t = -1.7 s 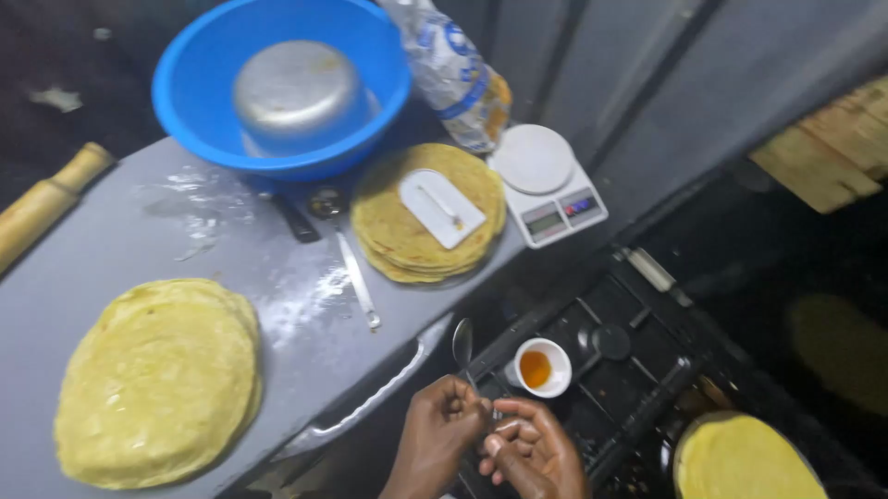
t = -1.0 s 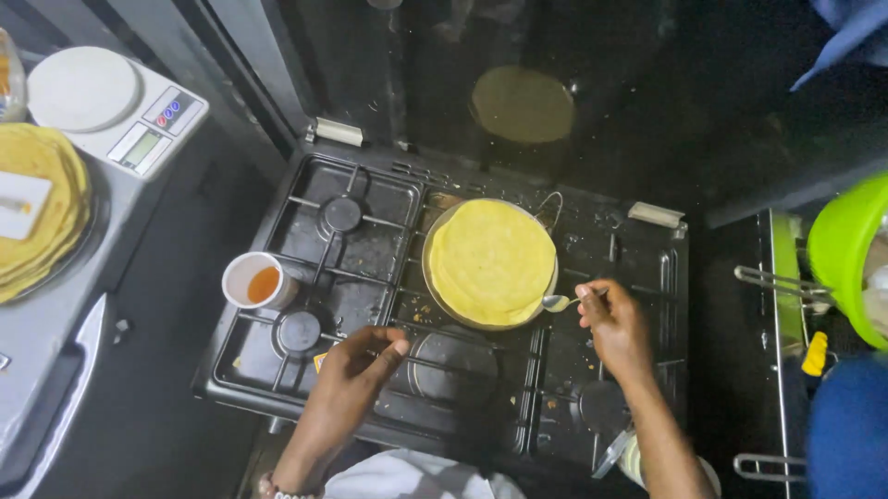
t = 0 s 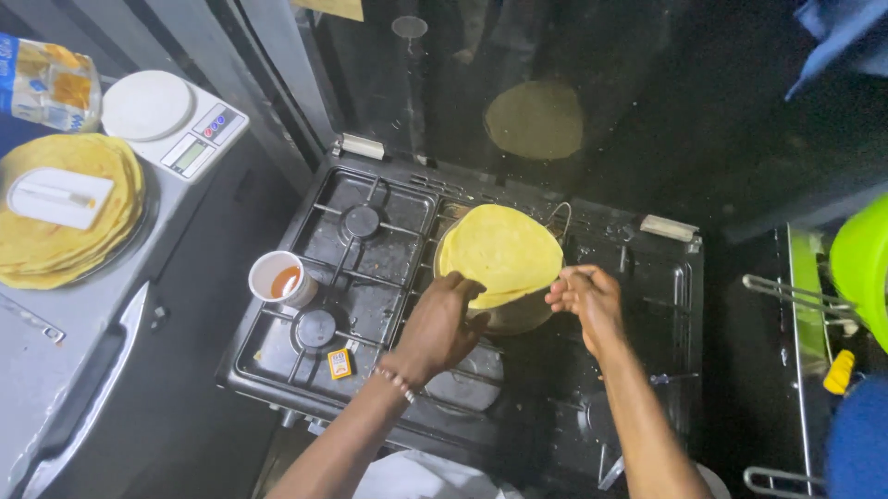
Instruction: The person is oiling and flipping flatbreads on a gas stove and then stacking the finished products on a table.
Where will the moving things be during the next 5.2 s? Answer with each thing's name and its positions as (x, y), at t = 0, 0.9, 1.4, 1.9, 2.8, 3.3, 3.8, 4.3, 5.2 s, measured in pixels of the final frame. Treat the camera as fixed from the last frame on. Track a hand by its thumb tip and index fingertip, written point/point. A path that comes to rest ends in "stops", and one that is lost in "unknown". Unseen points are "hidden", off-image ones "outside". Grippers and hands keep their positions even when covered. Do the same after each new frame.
metal spoon: (564, 304) (562, 308) (573, 285) (560, 316) (547, 316) (544, 274) (531, 298) (576, 282) (569, 289)
left hand: (487, 322)/(484, 296) (498, 256)/(494, 256) (488, 300)/(490, 282) (496, 304)/(496, 289) (509, 302)/(506, 280) (524, 262)/(528, 255) (474, 353)/(469, 347) (444, 316)/(449, 307) (516, 271)/(520, 262)
right hand: (566, 272)/(563, 274) (583, 292)/(577, 295) (579, 288)/(574, 285) (579, 321)/(573, 315) (554, 322)/(543, 317) (550, 283)/(544, 275) (548, 338)/(544, 312) (592, 300)/(582, 288) (586, 312)/(579, 297)

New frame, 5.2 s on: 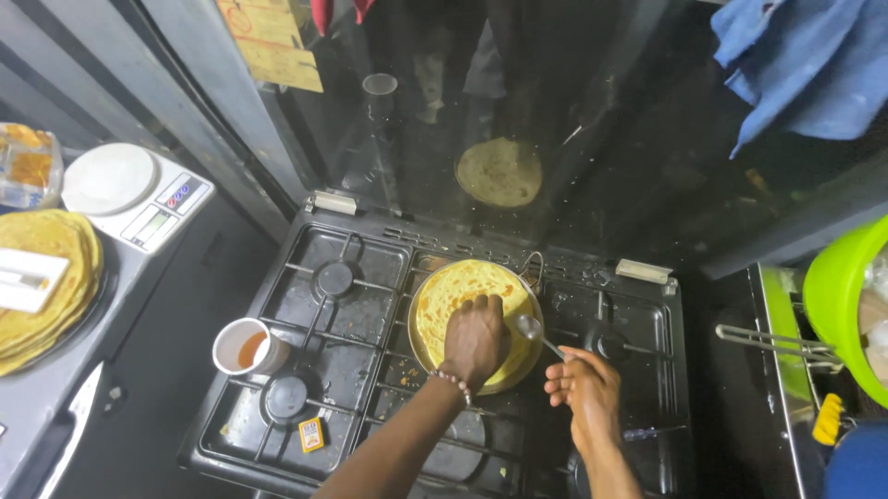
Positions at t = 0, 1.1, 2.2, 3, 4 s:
metal spoon: (547, 342) (556, 353) (261, 333) (366, 342) (490, 335)
white cup of oil: (248, 348) (248, 348) (252, 342) (333, 336) (320, 389)
left hand: (493, 325)/(497, 315) (469, 375)/(466, 343) (266, 356)/(231, 322) (349, 353)/(313, 310) (333, 412)/(297, 366)
right hand: (566, 367)/(558, 350) (575, 377)/(566, 364) (278, 341)/(276, 336) (393, 344)/(383, 338) (517, 343)/(508, 338)

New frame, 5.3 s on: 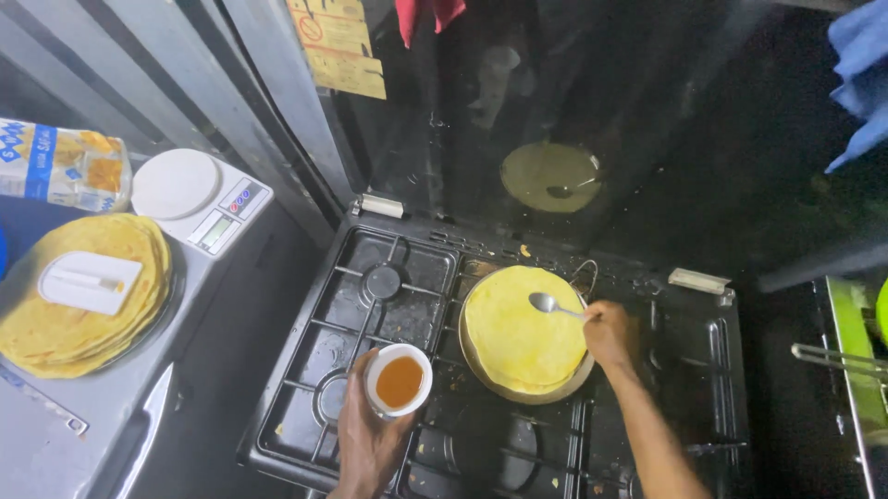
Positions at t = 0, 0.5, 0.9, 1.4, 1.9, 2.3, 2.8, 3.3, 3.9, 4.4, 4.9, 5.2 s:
metal spoon: (566, 310) (510, 356) (503, 377) (526, 355) (506, 351) (533, 393) (590, 374) (578, 387) (562, 385) (535, 378) (526, 386) (547, 372)
white cup of oil: (397, 380) (459, 366) (479, 371) (454, 370) (381, 378) (372, 377) (395, 376) (393, 378) (414, 377) (476, 380) (499, 379) (484, 375)
left hand: (413, 403)/(377, 354) (475, 390)/(445, 339) (486, 402)/(466, 345) (475, 392)/(433, 345) (398, 400)/(356, 359) (389, 399)/(351, 358) (415, 397)/(373, 356) (411, 403)/(372, 357) (434, 398)/(393, 353) (487, 415)/(461, 355) (497, 412)/(487, 351) (498, 399)/(466, 348)
right hand: (597, 321)/(580, 318) (542, 353)/(531, 356) (530, 374)/(515, 377) (563, 359)/(550, 357) (531, 361)/(521, 352) (556, 413)/(545, 396) (626, 382)/(610, 371) (603, 366)/(597, 380) (597, 384)/(586, 377) (590, 396)/(562, 379) (560, 396)/(541, 384) (589, 381)/(574, 371)

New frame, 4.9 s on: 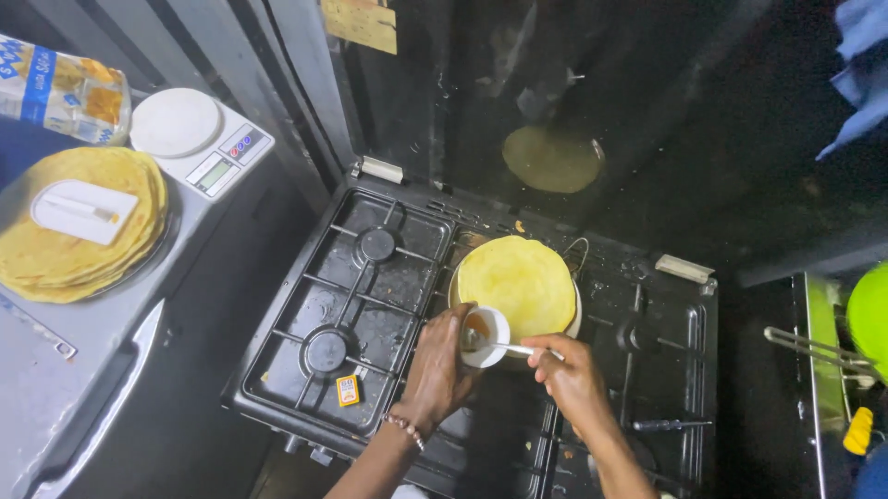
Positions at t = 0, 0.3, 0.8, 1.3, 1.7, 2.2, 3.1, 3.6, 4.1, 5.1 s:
metal spoon: (506, 347) (527, 335) (574, 342) (608, 318) (592, 325) (532, 363) (588, 361) (577, 289) (581, 301) (595, 286)
white cup of oil: (481, 337) (466, 332) (398, 319) (332, 309) (314, 312) (312, 318) (366, 326) stops
left hand: (477, 368)/(472, 308) (479, 355)/(451, 305) (419, 338)/(378, 296) (357, 318)/(309, 291) (340, 319)/(285, 300) (340, 323)/(280, 304) (384, 344)/(338, 304) (512, 344)/(511, 299) (508, 312)/(508, 284) (524, 355)/(522, 334)
right hand: (538, 357)/(521, 346) (566, 344)/(553, 334) (609, 338)/(593, 337) (643, 330)/(632, 316) (608, 329)/(607, 325) (558, 380)/(551, 366) (626, 369)/(606, 361) (598, 327)/(581, 301) (606, 351)/(594, 313) (612, 317)/(605, 292)

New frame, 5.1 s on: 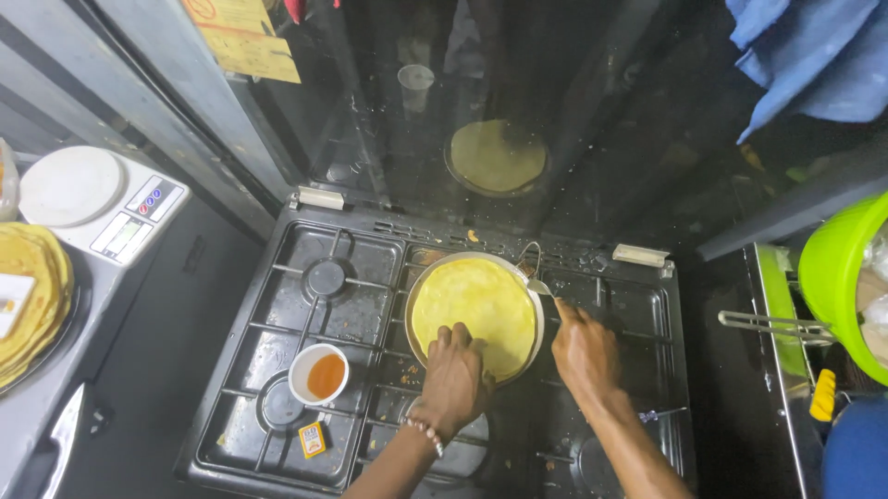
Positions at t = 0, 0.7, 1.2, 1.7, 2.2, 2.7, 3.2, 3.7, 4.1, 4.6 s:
metal spoon: (548, 292) (534, 343) (564, 330) (534, 348) (489, 348) (488, 338) (463, 288) (503, 282) (503, 308) (514, 362)
left hand: (485, 377)/(481, 354) (447, 380)/(442, 356) (441, 386)/(439, 358) (470, 387)/(461, 344) (435, 420)/(432, 409) (366, 468)/(365, 460) (296, 467)/(295, 458) (270, 451)/(274, 457) (284, 436)/(282, 417) (327, 409)/(333, 398)
right hand: (569, 323)/(559, 297) (555, 340)/(539, 338) (588, 348)/(575, 309) (564, 383)/(547, 352) (509, 352)/(508, 358) (517, 333)/(514, 338) (491, 291)/(483, 289) (531, 290)/(523, 286) (539, 313)/(523, 309) (543, 344)/(538, 356)

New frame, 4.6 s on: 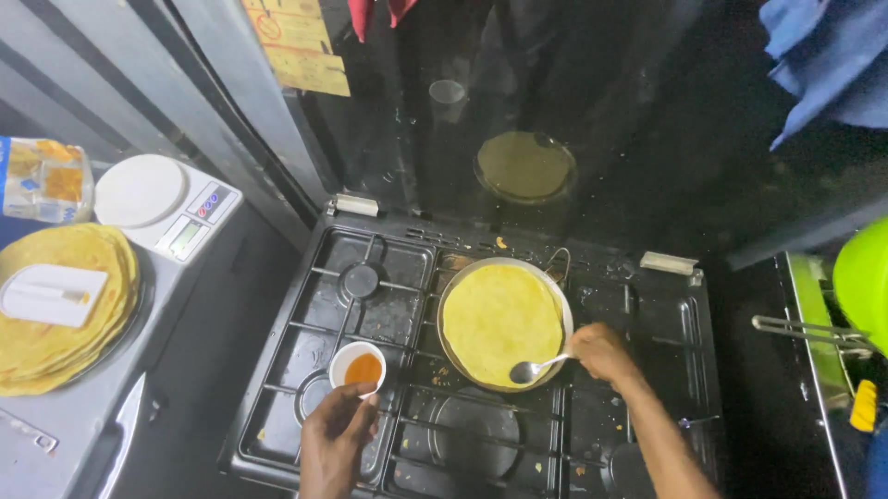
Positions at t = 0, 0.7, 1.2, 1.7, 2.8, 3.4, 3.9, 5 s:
metal spoon: (545, 365) (499, 306) (524, 296) (539, 331) (592, 300) (567, 365) (555, 321) (595, 321)
left hand: (373, 399)/(378, 390) (381, 413)/(385, 412) (355, 425)/(362, 423) (350, 431)/(359, 427) (413, 430)/(415, 421) (450, 423)/(453, 416) (516, 385)/(516, 377) (527, 400)/(513, 363)
right hand: (575, 348)/(570, 359) (524, 304)/(518, 308) (541, 304)/(539, 307) (567, 327)/(559, 331) (616, 313)/(607, 319) (587, 367)/(577, 371) (558, 301)/(555, 315) (600, 336)/(594, 322)

